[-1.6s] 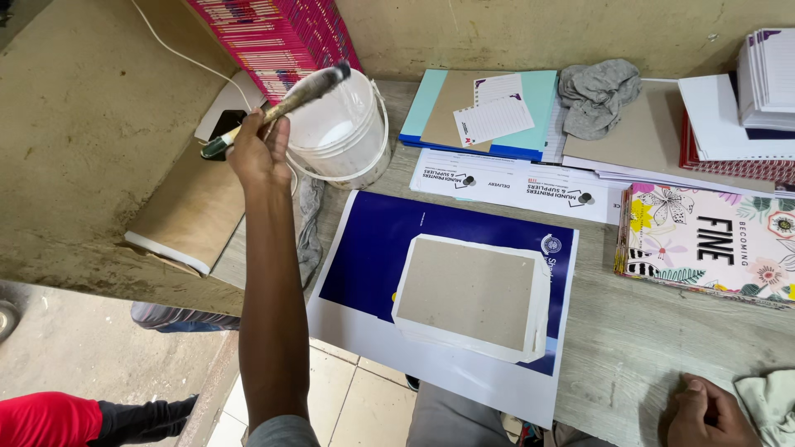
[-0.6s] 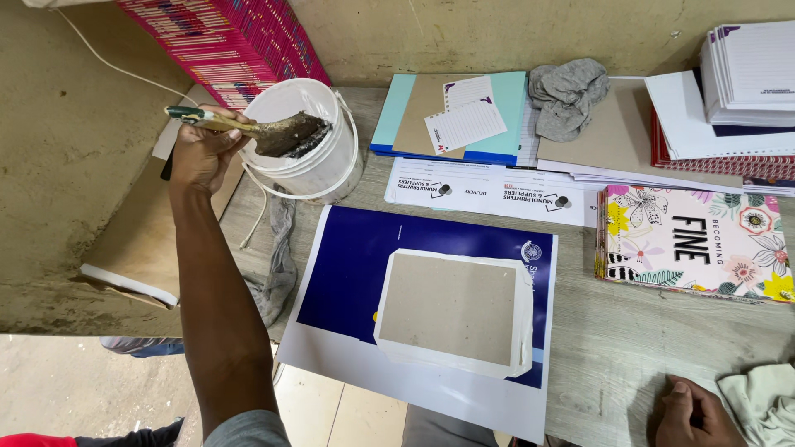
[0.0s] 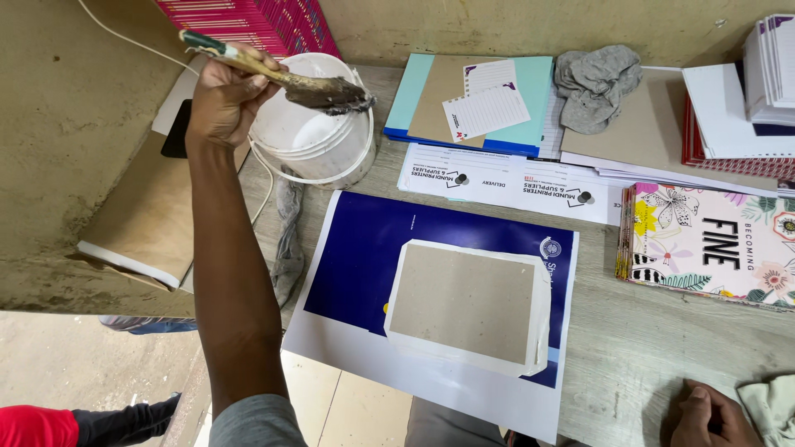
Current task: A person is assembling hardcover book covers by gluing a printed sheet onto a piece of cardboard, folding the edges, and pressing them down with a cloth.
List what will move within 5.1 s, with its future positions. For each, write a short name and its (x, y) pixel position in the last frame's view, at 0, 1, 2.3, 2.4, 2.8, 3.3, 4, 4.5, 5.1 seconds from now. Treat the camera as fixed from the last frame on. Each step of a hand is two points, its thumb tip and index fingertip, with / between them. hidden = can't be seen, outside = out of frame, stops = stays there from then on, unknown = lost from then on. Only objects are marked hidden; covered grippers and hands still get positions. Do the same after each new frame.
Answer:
wide glue brush with wooden handle: (286, 81) (294, 124) (597, 285) (596, 311) (587, 259) (645, 360) (439, 216) (503, 224) (565, 224)
left hand: (271, 78)/(261, 61) (271, 112)/(271, 121) (483, 335)/(456, 294) (484, 333)/(458, 291) (486, 332)/(481, 287) (485, 330)/(482, 294) (481, 333)/(485, 302) (481, 332)/(486, 303) (480, 331)/(479, 302)
right hand: (698, 390)/(688, 384) (706, 391)/(692, 380) (575, 296)/(591, 329) (556, 322)/(579, 353) (560, 273)/(577, 298) (606, 360)/(616, 358) (444, 238)/(451, 230) (511, 245)/(525, 241) (580, 244)/(605, 242)

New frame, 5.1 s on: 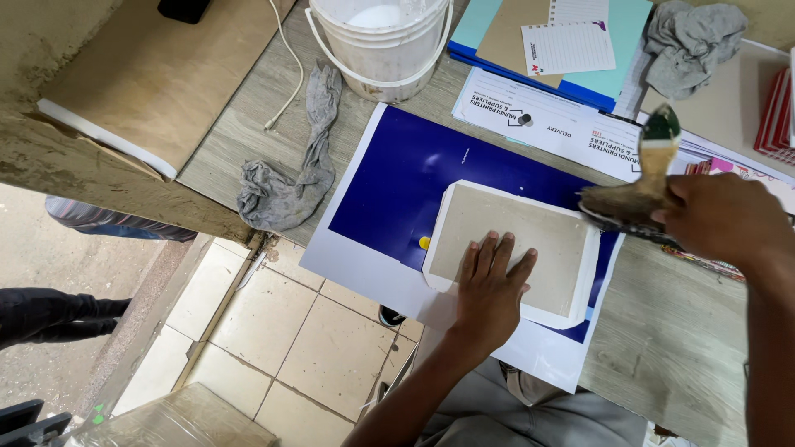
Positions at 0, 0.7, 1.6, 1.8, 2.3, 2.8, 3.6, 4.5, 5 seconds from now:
wide glue brush with wooden handle: (643, 189) (486, 271) (669, 307) (524, 324) (535, 325) (593, 355) (581, 352) (662, 315) (478, 63)
left hand: (521, 285)/(531, 254) (529, 294)/(531, 278) (511, 237)/(516, 243) (525, 219)/(510, 236) (522, 222)/(507, 242) (526, 222)/(509, 243) (529, 230)/(504, 243) (486, 260)/(498, 249) (373, 306)/(388, 302)
right hand: (659, 212)/(680, 214) (474, 278)/(445, 269) (664, 320)/(671, 295) (541, 336)/(514, 312) (560, 346)/(529, 308) (603, 360)/(574, 325) (602, 357)/(576, 331) (647, 331)/(668, 363) (491, 71)/(493, 82)

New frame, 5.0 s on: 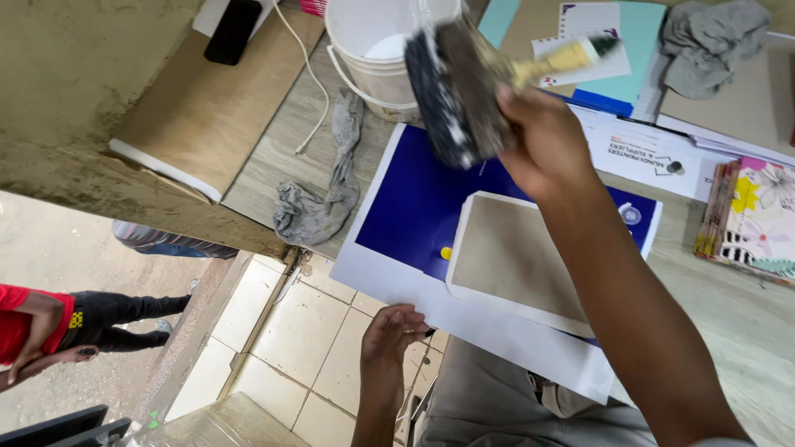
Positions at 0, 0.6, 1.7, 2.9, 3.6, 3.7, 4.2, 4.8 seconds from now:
wide glue brush with wooden handle: (491, 82) (386, 13) (358, 20) (358, 20) hidden hidden hidden hidden
cardboard cover with printed sheet flaps: hidden hidden (528, 258) (671, 421) (668, 383) (682, 392) (711, 398) (718, 398)
left hand: (398, 314)/(413, 310) (378, 327)/(393, 324) (464, 279)/(452, 273) (679, 377)/(692, 346) (772, 399)/outside (767, 400)/outside (788, 391)/outside (792, 386)/outside
right hand: (498, 91)/(501, 100) outside (692, 398)/(673, 390) (746, 428)/(732, 395) (764, 409)/(785, 400) outside outside outside

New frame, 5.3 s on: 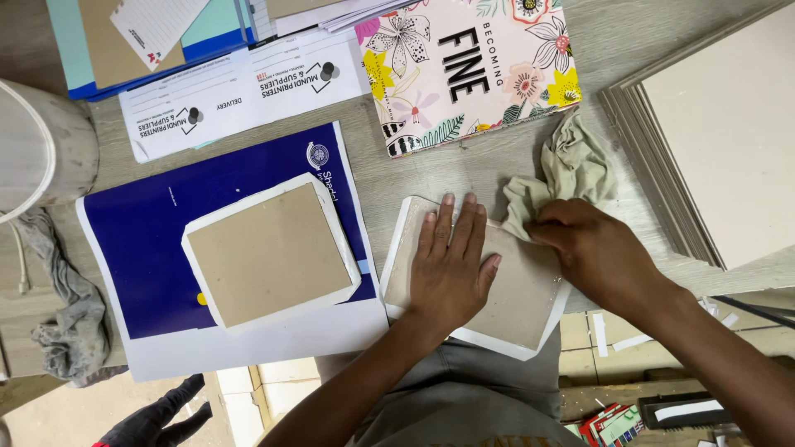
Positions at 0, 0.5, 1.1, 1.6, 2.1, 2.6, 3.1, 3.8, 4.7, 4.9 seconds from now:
cardboard cover with printed sheet flaps: (477, 276) (470, 276) (464, 273) (473, 285) (459, 276) (465, 280) (467, 284) (476, 296) (474, 275) (465, 278)
crumpled pale green cloth: (562, 176) (552, 199) (560, 182) (533, 186) (454, 164) (561, 195) (566, 202) (572, 269) stops
left hand: (499, 255)/(482, 208) (500, 259)/(495, 216) (492, 253)/(477, 227) (495, 277)/(454, 208) (479, 266)/(442, 229) (475, 265)/(440, 229) (479, 265)/(435, 229) (469, 352)/(474, 341) (437, 338)/(432, 313) (429, 343)/(425, 324)
right hand: (549, 244)/(530, 233) (564, 263)/(536, 260) (546, 249)/(525, 246) (522, 249)/(509, 237) (443, 201)/(437, 209) (548, 247)/(534, 248) (558, 249)/(548, 255) (538, 262)/(535, 239) (576, 295)/(587, 342) (577, 337)/(578, 355)

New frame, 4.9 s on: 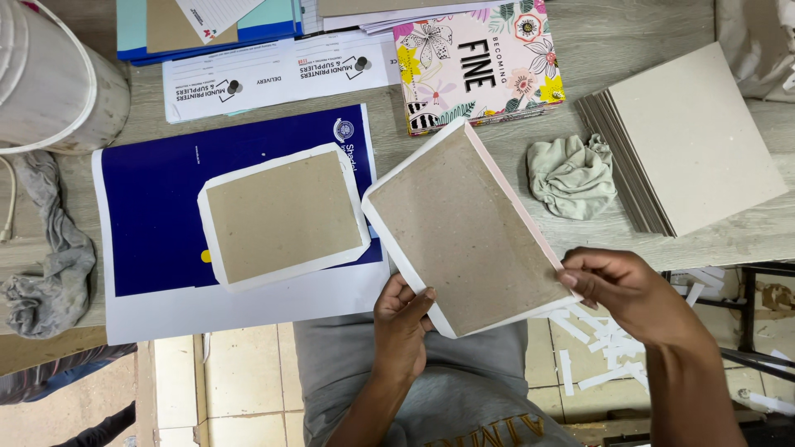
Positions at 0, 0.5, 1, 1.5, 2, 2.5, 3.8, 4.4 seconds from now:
cardboard cover with printed sheet flaps: (470, 230) (468, 261) (475, 261) (486, 229) (482, 236) (478, 227) (474, 234) (473, 231)
crumpled pale green cloth: (570, 176) (570, 176) (570, 176) (570, 176) (578, 120) (540, 160) (444, 127) (453, 133)
left hand: (432, 290)/(428, 275) (423, 304)/(421, 286) (443, 220)/(471, 213) (446, 180)/(455, 169) (482, 219)/(509, 197) (486, 217)/(500, 203) (492, 225)/(471, 207) (491, 217)/(469, 206)
right hand: (564, 276)/(564, 294) (538, 351)/(554, 349) (519, 249)/(525, 186) (532, 216)/(549, 186) (560, 197)/(577, 161) (552, 228)/(540, 232) (450, 173)/(451, 180) (466, 181)/(473, 188)

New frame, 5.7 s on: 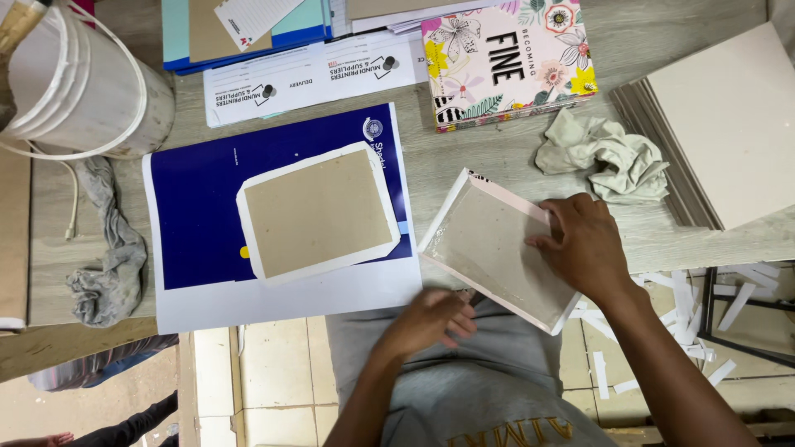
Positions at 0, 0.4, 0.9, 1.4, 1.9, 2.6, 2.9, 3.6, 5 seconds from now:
cardboard cover with printed sheet flaps: (507, 251) (529, 273) (532, 292) (518, 287) (526, 294) (550, 321) (554, 331) (508, 282) (478, 267)
left hand: (466, 294)/(473, 313) (492, 306)/(474, 331) (443, 276)/(461, 295) (438, 272)/(449, 245) (448, 255)/(458, 237) (502, 267)/(500, 277) (512, 269)/(515, 279) (447, 260)/(457, 279) (437, 195)/(422, 235)
right hand: (537, 241)/(545, 207) (550, 209)/(552, 212) (542, 205)/(551, 227) (543, 201)/(527, 210) (512, 239)/(535, 263) (510, 272)/(503, 286) (516, 285)/(547, 300) (600, 246)/(584, 253) (586, 240)/(552, 253)

